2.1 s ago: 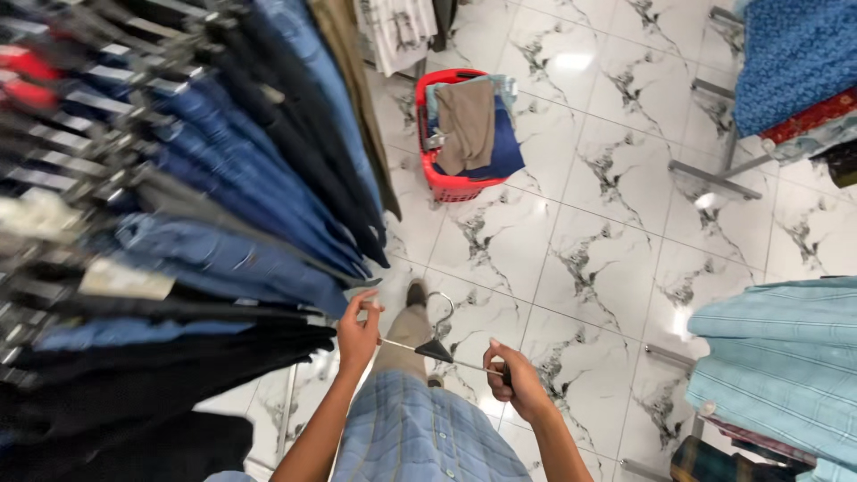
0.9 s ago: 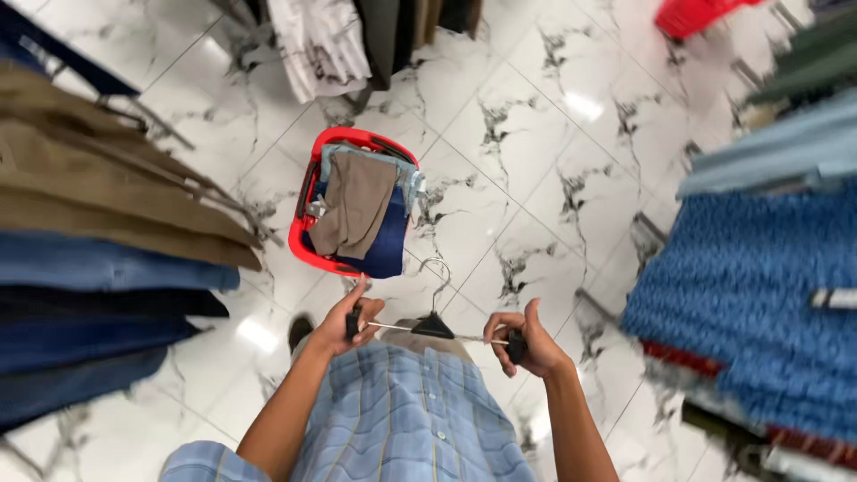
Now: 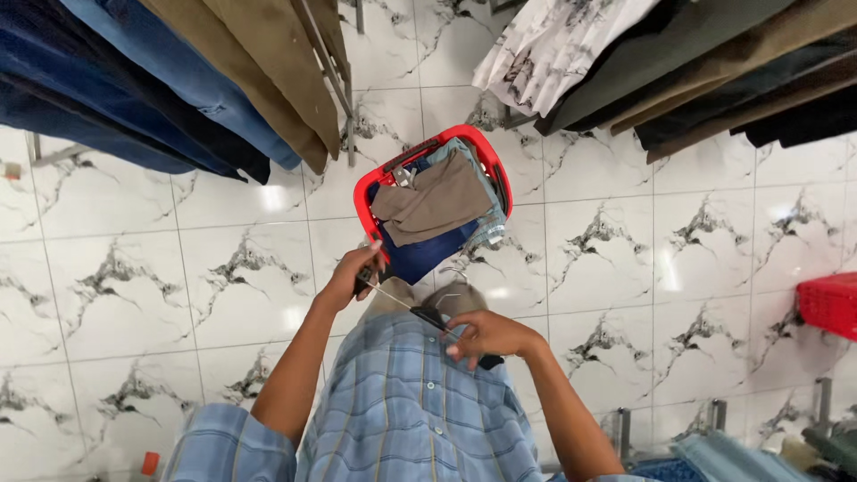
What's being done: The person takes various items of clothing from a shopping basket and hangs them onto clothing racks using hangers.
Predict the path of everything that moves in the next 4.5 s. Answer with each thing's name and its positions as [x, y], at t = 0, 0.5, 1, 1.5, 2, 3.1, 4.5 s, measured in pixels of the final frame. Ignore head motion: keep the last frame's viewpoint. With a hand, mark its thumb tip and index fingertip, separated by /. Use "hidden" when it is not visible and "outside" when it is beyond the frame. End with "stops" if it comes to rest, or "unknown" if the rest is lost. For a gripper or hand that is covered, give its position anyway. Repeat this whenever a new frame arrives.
metal clip hanger with black clips: [428, 315] [500, 255] [464, 205] [434, 221] [535, 181] [469, 181] [543, 200]
gray-brown children's pants: [434, 199] [434, 199] [434, 199] [438, 196] [465, 190] [454, 211] [486, 309]
left hand: [376, 241]/[384, 267] [426, 229]/[432, 240] [410, 241]/[388, 245] [415, 231]/[391, 228] [419, 227]/[410, 229] [450, 226]/[442, 194] [428, 296]/[424, 281]
right hand: [450, 354]/[443, 335] [483, 264]/[488, 273] [450, 216]/[459, 205] [439, 232]/[429, 207] [517, 189]/[523, 175] [453, 203]/[451, 184] [523, 223]/[529, 189]

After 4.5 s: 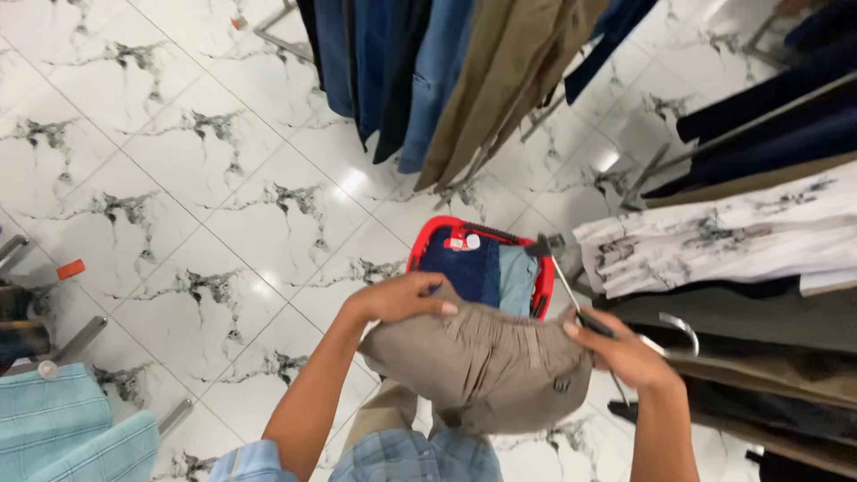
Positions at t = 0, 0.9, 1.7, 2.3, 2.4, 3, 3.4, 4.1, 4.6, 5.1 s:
metal clip hanger with black clips: [592, 323] [538, 273] [507, 247] [539, 302] [533, 292] [528, 319] [520, 321] [554, 334] [530, 313] [549, 321]
gray-brown children's pants: [478, 364] [484, 265] [478, 260] [481, 272] [476, 270] [461, 281] [451, 271] stops
light blue jeans: [517, 278] [517, 278] [517, 278] [517, 278] [517, 278] [517, 278] [518, 275] [504, 290] stops
left hand: [453, 307]/[455, 298] [446, 284]/[440, 281] [467, 246]/[465, 240] [448, 239]/[445, 229] [442, 237]/[440, 235] [425, 248]/[421, 230] [516, 263]/[526, 259] [504, 289]/[507, 286] [500, 290]/[506, 288] [493, 293]/[520, 284]
right hand: [567, 321]/[583, 310] [523, 270]/[529, 271] [468, 232]/[471, 223] [524, 278]/[536, 283] [509, 265]/[522, 271] [513, 312]/[526, 319] [507, 305]/[515, 307] [555, 333]/[554, 339] [519, 299]/[527, 303] [537, 297]/[540, 304]

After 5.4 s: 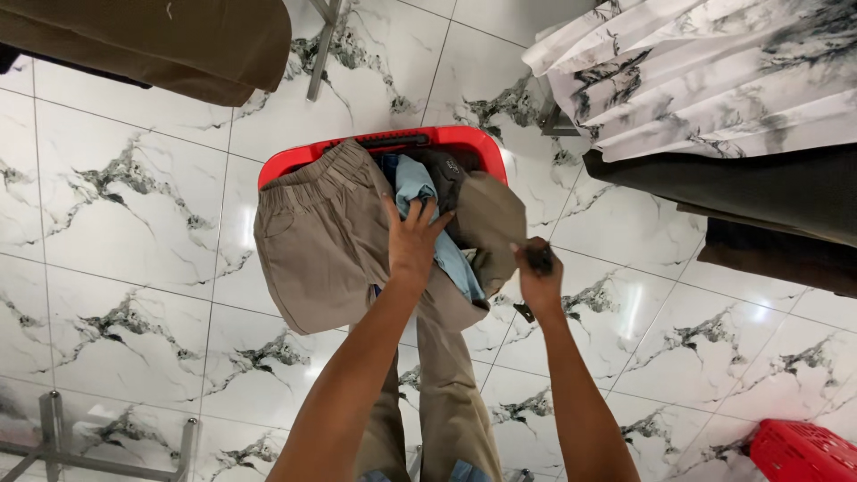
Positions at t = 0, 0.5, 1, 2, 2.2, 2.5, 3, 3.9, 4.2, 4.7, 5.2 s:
metal clip hanger with black clips: [534, 276] [542, 281] [551, 287] [625, 323] [641, 428] outside outside outside outside [485, 420] [430, 235]
khaki children's pants: [487, 228] [512, 231] [525, 236] [586, 277] [629, 440] outside outside outside outside outside [335, 280]
light blue jeans: [428, 217] [434, 213] [439, 202] stops
left hand: [419, 243]/[450, 213] [426, 245]/[453, 215] [535, 301]/[493, 229] [601, 288]/[564, 229] [700, 435]/[600, 314] outside outside outside outside [184, 435]/[200, 385] [269, 294]/[254, 273]
right hand: [516, 244]/[522, 254] [552, 230]/[546, 241] [557, 255]/[546, 254] [598, 295]/[621, 257] [580, 389]/[704, 344] outside outside outside outside [353, 398]/[378, 348] [385, 234]/[413, 238]

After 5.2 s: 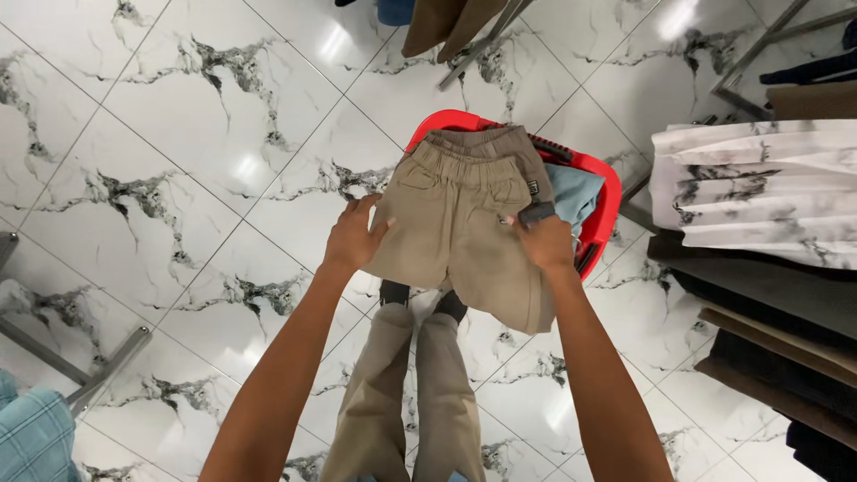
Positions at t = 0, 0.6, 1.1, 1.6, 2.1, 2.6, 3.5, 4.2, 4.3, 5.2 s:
metal clip hanger with black clips: [549, 234] [564, 226] [563, 230] [556, 372] [570, 375] [592, 323] [599, 210] [590, 221] stops
gray-brown children's pants: [493, 147] [493, 147] [493, 147] [493, 147] [493, 147] [493, 147] [493, 147] [473, 150] [468, 152] [464, 151]
left hand: [389, 220]/[378, 197] [393, 198]/[393, 194] [392, 198]/[377, 196] [391, 299]/[373, 291] [379, 306]/[377, 309] [392, 250]/[391, 221] [433, 179]/[439, 149] [431, 172]/[426, 155] [431, 173]/[426, 158] [434, 168]/[421, 146]
right hand: [511, 217]/[527, 232] [540, 201]/[547, 200] [535, 194]/[547, 201] [516, 335]/[545, 330] [561, 329]/[568, 339] [579, 286]/[589, 286] [599, 164]/[606, 147] [488, 173]/[507, 152] [488, 174]/[511, 150] [500, 156]/[506, 150]

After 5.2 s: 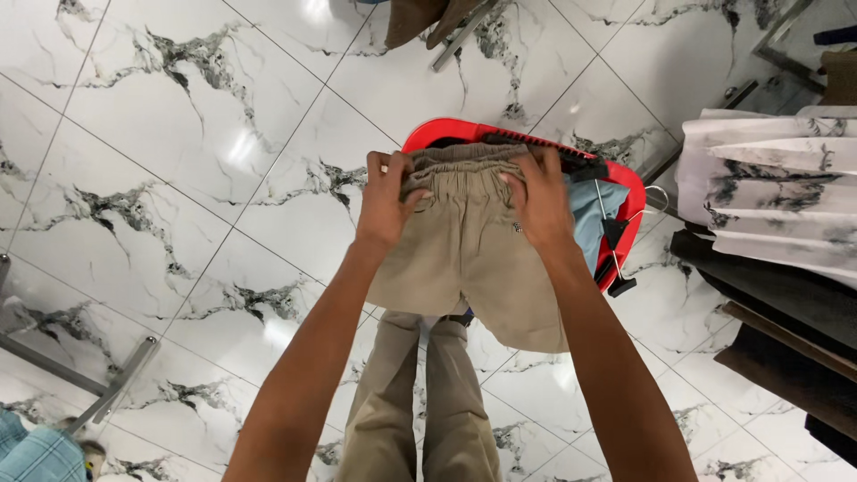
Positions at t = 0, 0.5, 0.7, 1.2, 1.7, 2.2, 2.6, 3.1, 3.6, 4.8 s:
metal clip hanger with black clips: [612, 232] [612, 232] [612, 232] [612, 232] [612, 232] [612, 232] [612, 232] [609, 213] [659, 212] [531, 208]
gray-brown children's pants: [463, 155] [342, 284] [245, 333] [165, 406] [210, 418] hidden hidden hidden hidden [517, 197]
khaki children's pants: [465, 250] [386, 350] [277, 397] [164, 478] [199, 473] [390, 441] [476, 267] [481, 258] [468, 261] [450, 276]
left hand: [427, 191]/[409, 168] [308, 367]/[289, 317] [203, 443]/[177, 404] outside outside [304, 444]/[321, 392] [418, 230]/[404, 190] [447, 200]/[426, 162] [433, 214]/[433, 172] [430, 236]/[433, 210]
right hand: [505, 172]/[512, 164] [393, 350]/[354, 247] [305, 372]/[271, 343] [232, 425]/[177, 420] [280, 427]/[250, 414] [465, 400]/[471, 369] [560, 234]/[567, 212] [577, 182]/[587, 162] [627, 198]/[638, 165] [455, 227]/[455, 209]

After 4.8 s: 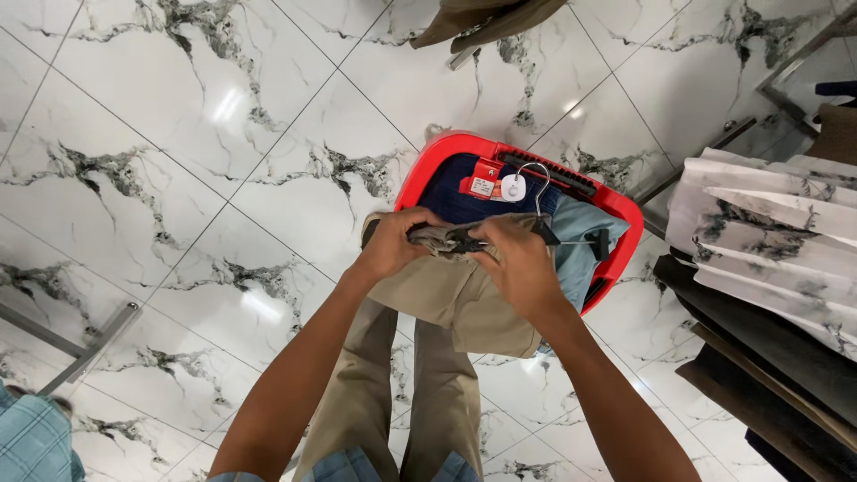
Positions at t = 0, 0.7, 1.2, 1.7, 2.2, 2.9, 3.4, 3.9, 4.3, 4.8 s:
metal clip hanger with black clips: [540, 233] [534, 231] [523, 230] [513, 229] [514, 227] [501, 229] [492, 230] [482, 224] stops
khaki children's pants: [455, 288] [457, 286] [457, 286] [471, 279] [472, 281] [463, 280] stops
left hand: [442, 250]/[447, 226] [441, 250]/[455, 223] [469, 258]/[463, 207] [451, 239]/[451, 209] [438, 235]/[440, 210] [430, 221]/[429, 199] [433, 216]/[435, 199] [431, 217]/[432, 200] [425, 198]/[420, 174] [435, 178]/[429, 196]
right hand: [469, 249]/[472, 233] [464, 248]/[465, 229] [454, 231]/[453, 190] [605, 273]/[592, 279] [639, 222]/[586, 243] [550, 246]/[554, 257] [539, 245]/[541, 258] [531, 240]/[535, 253] [556, 227]/[541, 224] [557, 261]/[560, 243]

